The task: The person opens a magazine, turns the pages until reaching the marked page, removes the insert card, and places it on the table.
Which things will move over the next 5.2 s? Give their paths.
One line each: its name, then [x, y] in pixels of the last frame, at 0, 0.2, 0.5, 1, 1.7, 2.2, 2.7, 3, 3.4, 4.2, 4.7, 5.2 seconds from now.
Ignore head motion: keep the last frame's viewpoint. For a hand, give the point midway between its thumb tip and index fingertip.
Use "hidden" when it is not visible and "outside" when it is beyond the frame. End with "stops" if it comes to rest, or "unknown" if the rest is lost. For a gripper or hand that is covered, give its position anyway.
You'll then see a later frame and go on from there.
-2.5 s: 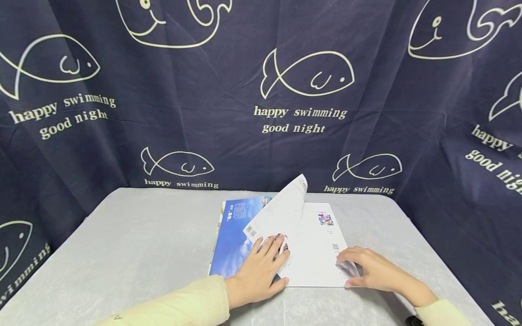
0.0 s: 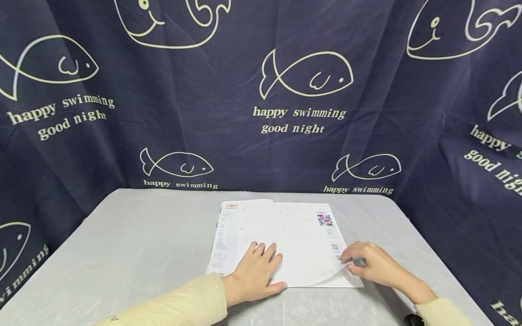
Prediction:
left hand: [289, 271] [288, 270] [289, 271] [290, 273] [292, 272] [292, 270] [293, 268] [292, 267] [292, 264] [296, 261] [296, 265] [297, 267]
right hand: [351, 266] [350, 263] [349, 258] [347, 251] [348, 249] [351, 240] [347, 248] [344, 258] [342, 267] [342, 276] stops

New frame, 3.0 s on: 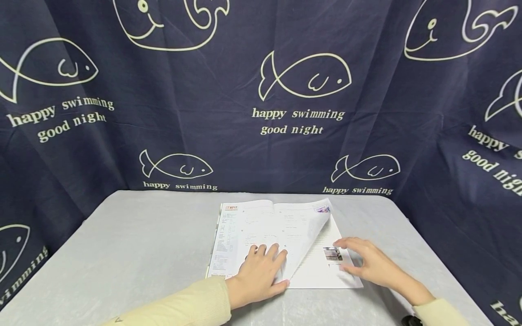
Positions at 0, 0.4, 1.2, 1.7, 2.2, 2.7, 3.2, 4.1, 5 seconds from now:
right hand: [344, 258] [342, 268] [342, 276] [341, 276] [342, 275] [345, 274] [348, 271] [349, 269] [350, 268]

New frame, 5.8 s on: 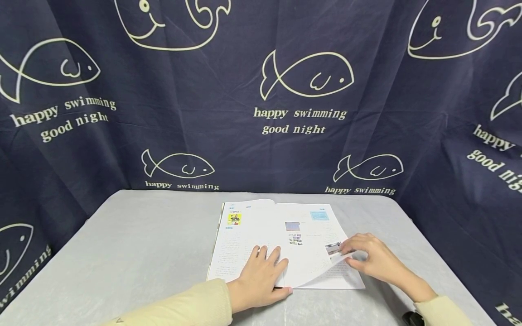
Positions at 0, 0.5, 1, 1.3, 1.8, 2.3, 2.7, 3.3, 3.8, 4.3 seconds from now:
left hand: [294, 277] [295, 277] [294, 276] [294, 275] [294, 272] [295, 269] [294, 264] [294, 259] [296, 263] [297, 265]
right hand: [350, 258] [348, 254] [348, 254] [350, 252] [353, 245] [351, 246] [346, 255] [346, 267] [345, 274] [346, 278]

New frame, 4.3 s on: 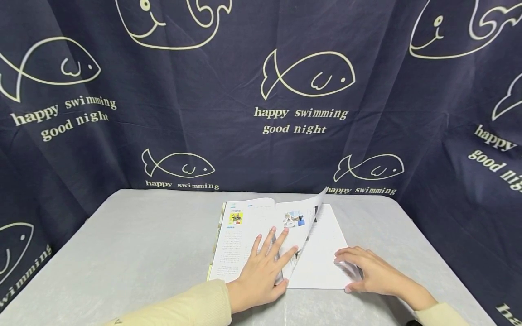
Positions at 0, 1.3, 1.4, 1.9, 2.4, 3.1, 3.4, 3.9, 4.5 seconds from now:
left hand: [298, 265] [294, 266] [295, 267] [294, 269] [294, 272] stops
right hand: [347, 278] [347, 280] [348, 280] [349, 278] [353, 280] [352, 277] [354, 273] [352, 263] [350, 256]

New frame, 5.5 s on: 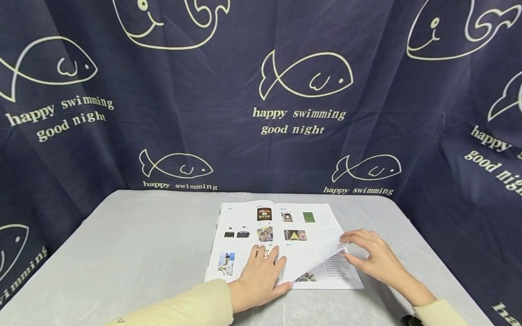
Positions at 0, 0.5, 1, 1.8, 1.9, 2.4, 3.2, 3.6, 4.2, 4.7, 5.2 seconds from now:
left hand: [292, 273] [292, 270] [292, 267] [293, 260] [293, 260] [295, 262] [297, 267] stops
right hand: [347, 249] [350, 243] [348, 249] [343, 264] [343, 267] [342, 272] [344, 278] [344, 279] stops

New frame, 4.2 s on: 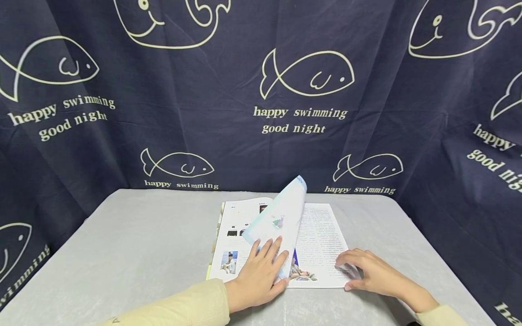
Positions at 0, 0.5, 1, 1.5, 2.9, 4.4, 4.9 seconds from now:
right hand: [345, 279] [346, 281] [348, 281] [350, 281] [353, 279] [352, 270] [350, 258]

